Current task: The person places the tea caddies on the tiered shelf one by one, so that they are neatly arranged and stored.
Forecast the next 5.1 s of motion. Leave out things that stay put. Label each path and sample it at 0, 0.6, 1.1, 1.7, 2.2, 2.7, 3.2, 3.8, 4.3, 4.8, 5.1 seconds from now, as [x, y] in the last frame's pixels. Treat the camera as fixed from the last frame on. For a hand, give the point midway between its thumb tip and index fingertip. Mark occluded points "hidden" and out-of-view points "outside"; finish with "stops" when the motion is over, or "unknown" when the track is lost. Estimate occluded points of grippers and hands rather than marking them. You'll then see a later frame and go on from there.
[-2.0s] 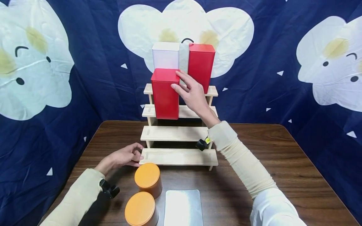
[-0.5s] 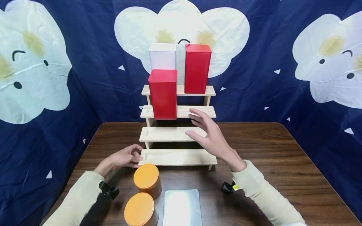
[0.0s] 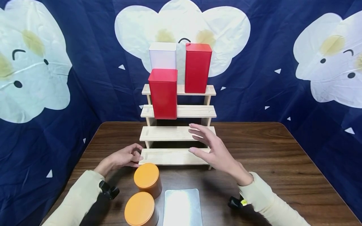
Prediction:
black rectangular tea tin: [183, 208] [183, 208] [183, 208] [183, 208] [183, 210] [186, 206] [193, 191] [201, 161] [202, 137] [203, 117] [201, 110]
right hand: [186, 138] [191, 160] [187, 187] [188, 213] [186, 215] [191, 209] [198, 189] [207, 158] [208, 133] [210, 112] [208, 104]

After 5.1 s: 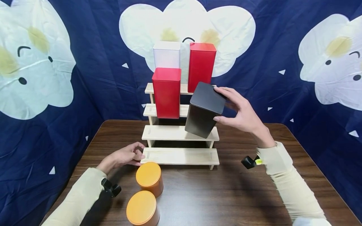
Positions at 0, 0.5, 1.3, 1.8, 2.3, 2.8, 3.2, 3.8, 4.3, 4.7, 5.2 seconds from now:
black rectangular tea tin: [205, 110] [201, 104] [200, 98] [200, 96] stops
right hand: [212, 105] [206, 97] [207, 84] [209, 81] [209, 81] [210, 81] [213, 82] [204, 94] [183, 116] [169, 132] [158, 151]

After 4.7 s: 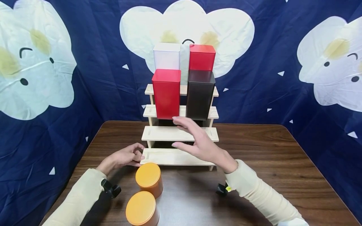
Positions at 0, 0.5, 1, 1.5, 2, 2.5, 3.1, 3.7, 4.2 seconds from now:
round orange tea tin: [149, 180] [149, 180] [149, 180] [149, 180] [149, 179] [151, 178] [152, 174] [156, 162] [161, 149]
right hand: [169, 133] [157, 152] [149, 169] [144, 176] [144, 176] [145, 174] [147, 169] [152, 156] [156, 142]

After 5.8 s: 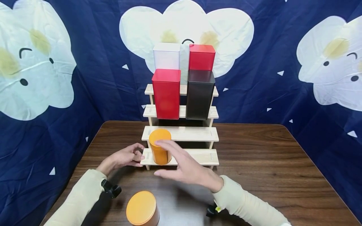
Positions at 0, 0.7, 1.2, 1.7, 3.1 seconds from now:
round orange tea tin: [143, 210] [143, 210] [142, 211] [143, 208] [189, 152]
right hand: [150, 159] [138, 201] [136, 208] [139, 205] [185, 146]

